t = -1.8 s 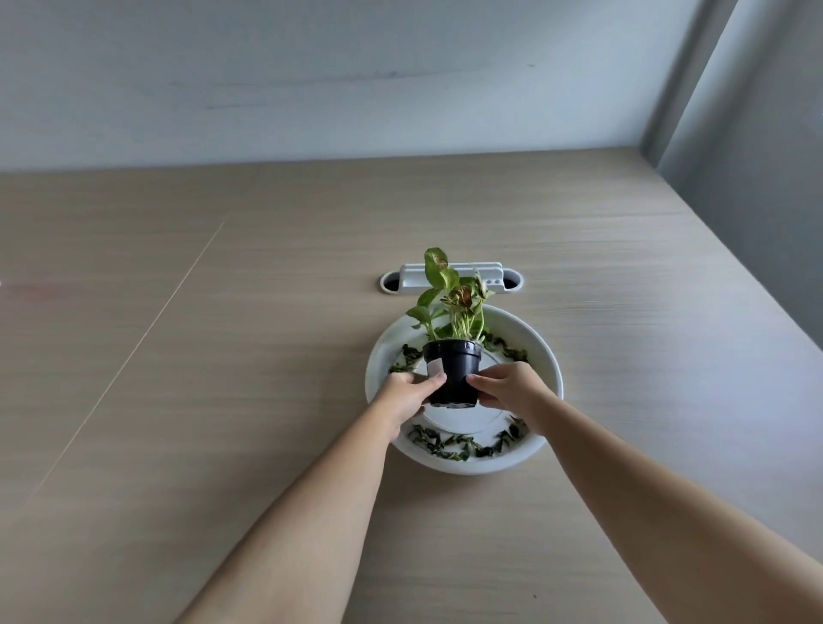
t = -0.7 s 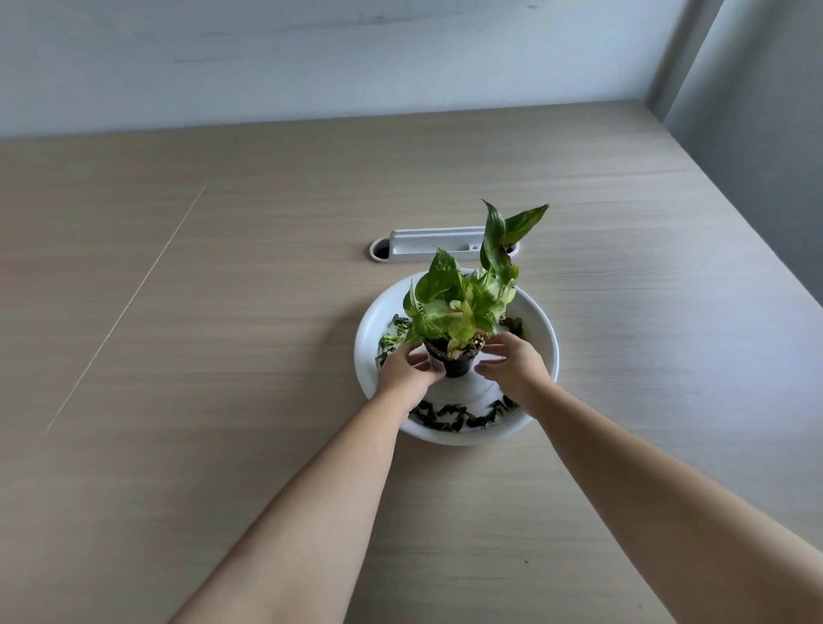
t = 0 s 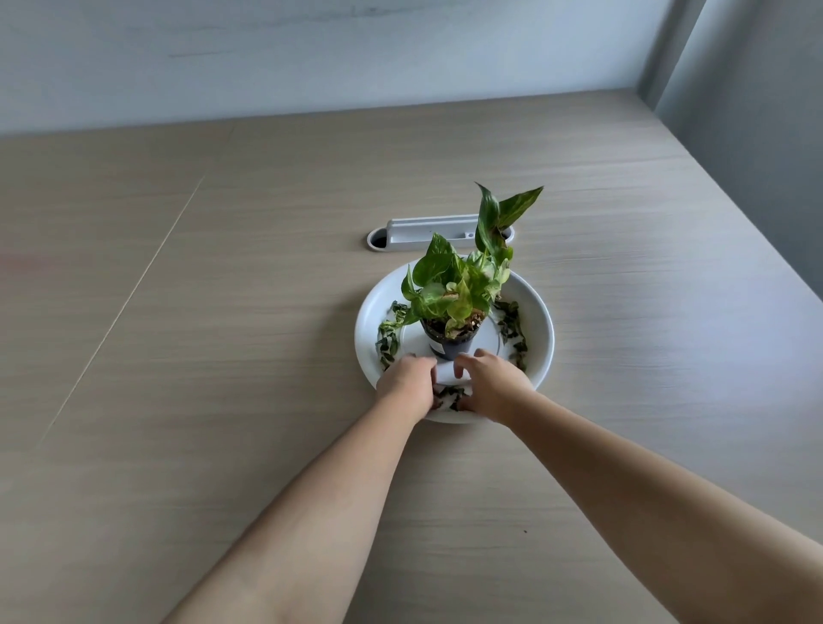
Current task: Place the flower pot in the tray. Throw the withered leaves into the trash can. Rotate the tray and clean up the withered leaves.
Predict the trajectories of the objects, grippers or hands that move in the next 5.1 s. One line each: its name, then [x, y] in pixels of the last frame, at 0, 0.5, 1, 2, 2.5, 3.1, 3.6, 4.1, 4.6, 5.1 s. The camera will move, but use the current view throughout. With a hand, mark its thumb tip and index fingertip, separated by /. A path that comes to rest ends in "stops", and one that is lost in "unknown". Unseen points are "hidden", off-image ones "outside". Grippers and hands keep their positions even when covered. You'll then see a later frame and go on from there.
bunch of withered leaves: [437, 399] [430, 390] [473, 387] outside outside hidden hidden hidden hidden hidden
bunch of withered leaves: [459, 399] [455, 398] [519, 380] outside outside hidden hidden hidden hidden hidden
left hand: [418, 384]/[431, 381] [420, 386]/[430, 384] [474, 391]/[470, 384] outside outside outside [508, 427]/[510, 426] [403, 404]/[407, 390] [384, 405]/[390, 384] [394, 396]/[402, 381]
right hand: [468, 396]/[459, 375] [468, 386]/[454, 393] [546, 384]/[530, 379] outside outside outside [663, 449]/[640, 442] [492, 418]/[474, 408] [473, 430]/[463, 408] [479, 415]/[461, 395]

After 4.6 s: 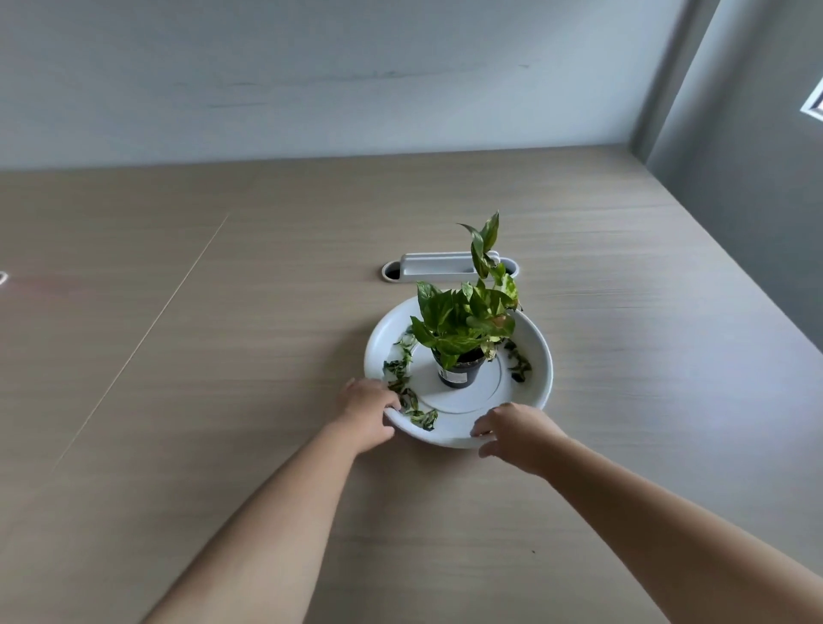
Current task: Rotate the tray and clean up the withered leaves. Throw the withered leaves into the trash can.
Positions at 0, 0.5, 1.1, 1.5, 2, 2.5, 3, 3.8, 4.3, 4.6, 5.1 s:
bunch of withered leaves: [397, 374] [397, 374] [441, 406] [445, 409] [430, 387] [664, 433] outside outside hidden hidden hidden
bunch of withered leaves: [419, 413] [419, 413] [461, 409] [469, 417] [488, 394] [751, 465] outside outside hidden hidden hidden
left hand: [396, 424]/[402, 404] [407, 414]/[414, 401] [433, 413]/[442, 401] [432, 412]/[441, 411] [429, 398]/[427, 388] [636, 436]/[640, 429] outside outside outside [775, 541]/[760, 539] [387, 424]/[403, 394]
right hand: [481, 449]/[471, 429] [487, 435]/[470, 417] [456, 417]/[461, 398] [486, 408]/[466, 415] [494, 390]/[485, 389] [749, 463]/[741, 457] outside outside outside outside [522, 439]/[504, 418]

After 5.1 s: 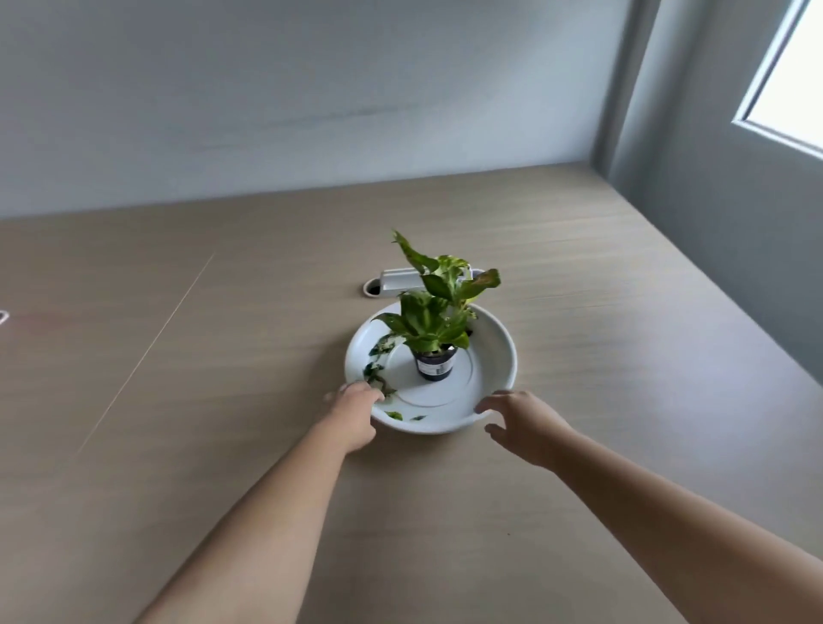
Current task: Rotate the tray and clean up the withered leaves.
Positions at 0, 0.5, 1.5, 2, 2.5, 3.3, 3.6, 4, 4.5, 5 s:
bunch of withered leaves: [374, 374] [374, 374] [417, 406] [409, 402] [393, 384] [392, 387] [386, 387] [391, 387] [652, 456] outside
bunch of withered leaves: [390, 399] [390, 399] [390, 399] [422, 373] [411, 386] [389, 388] [389, 389] [403, 361] outside hidden
left hand: [368, 424]/[383, 396] [409, 441]/[408, 412] [420, 425]/[420, 406] [407, 403]/[411, 403] [392, 395]/[393, 388] [393, 399]/[391, 392] [389, 400]/[386, 393] [393, 397]/[389, 391] [618, 454]/[628, 452] outside
right hand: [490, 426]/[475, 409] [523, 395]/[495, 387] [477, 425]/[480, 403] [456, 410]/[447, 408] [459, 418]/[434, 423] [440, 419]/[432, 422] [434, 427]/[433, 422] [456, 391]/[455, 385] [737, 485]/[745, 481] outside

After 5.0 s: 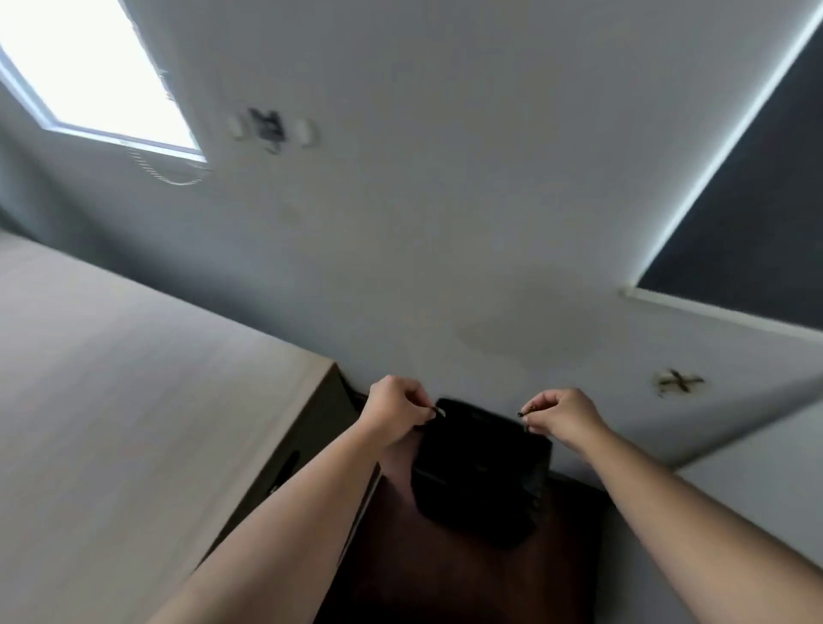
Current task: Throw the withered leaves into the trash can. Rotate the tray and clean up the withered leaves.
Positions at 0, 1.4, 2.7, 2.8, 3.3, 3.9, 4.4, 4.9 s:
left hand: [429, 417]/[430, 414] [281, 423]/[283, 418] outside outside outside outside outside outside
right hand: [528, 425]/[525, 420] [361, 402]/[364, 408] outside outside outside outside outside outside

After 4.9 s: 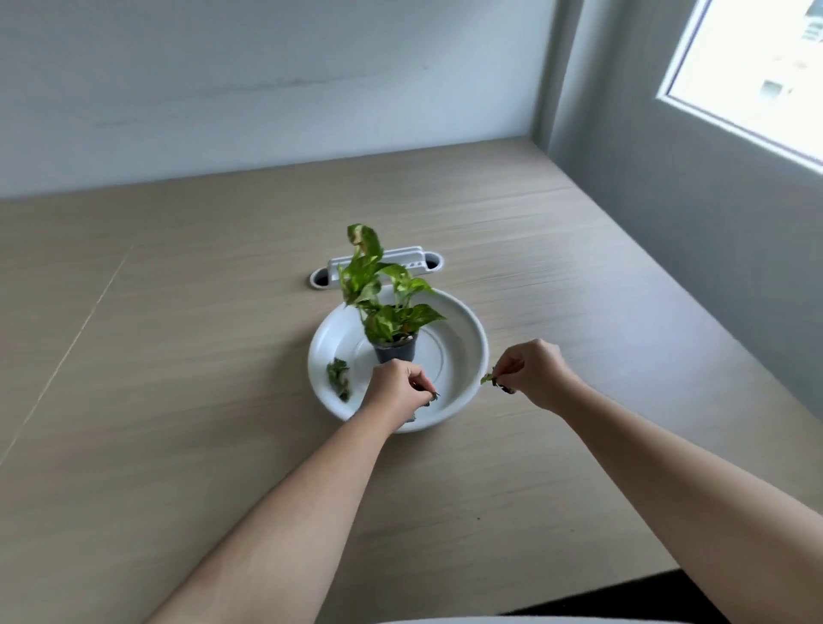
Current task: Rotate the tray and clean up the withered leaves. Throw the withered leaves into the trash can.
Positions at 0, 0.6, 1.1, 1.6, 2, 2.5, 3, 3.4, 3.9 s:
bunch of withered leaves: [431, 398] outside outside outside hidden hidden hidden hidden hidden
bunch of withered leaves: [496, 382] outside outside outside hidden hidden hidden hidden hidden
bunch of withered leaves: [338, 377] [338, 377] [338, 377] [338, 377] [338, 377] [338, 377] [338, 377] [338, 377] [361, 400]
left hand: [427, 398]/[433, 398] outside outside outside outside [653, 463]/[650, 460] [344, 418]/[348, 395] [372, 426]/[372, 412] [377, 412]/[355, 384]
right hand: [506, 383]/[495, 383] outside outside outside outside [801, 495]/[791, 499] [466, 413]/[449, 396] [481, 385]/[457, 390] [423, 409]/[437, 394]

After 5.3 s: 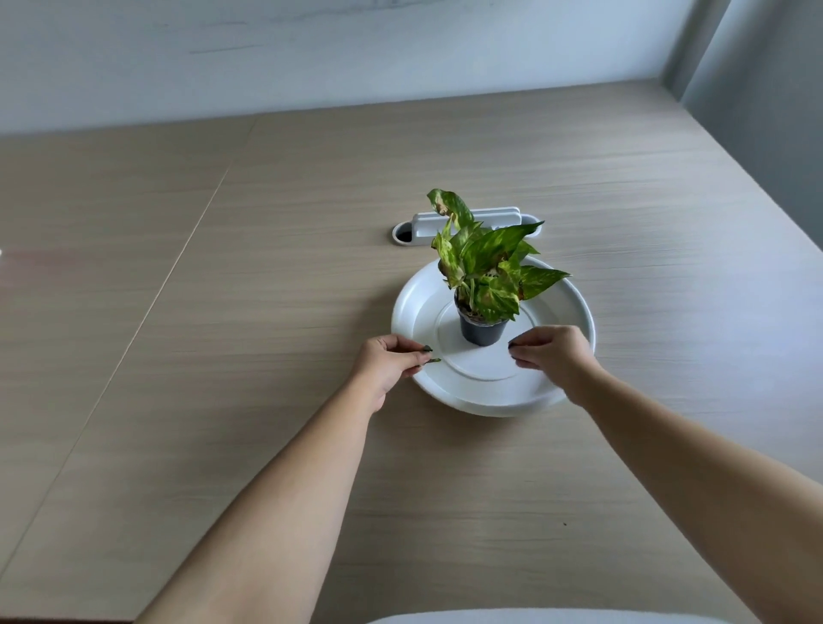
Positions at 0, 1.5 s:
bunch of withered leaves: [430, 354] outside
bunch of withered leaves: [512, 349] outside
left hand: [429, 359]/[421, 351] outside
right hand: [510, 352]/[510, 346] outside

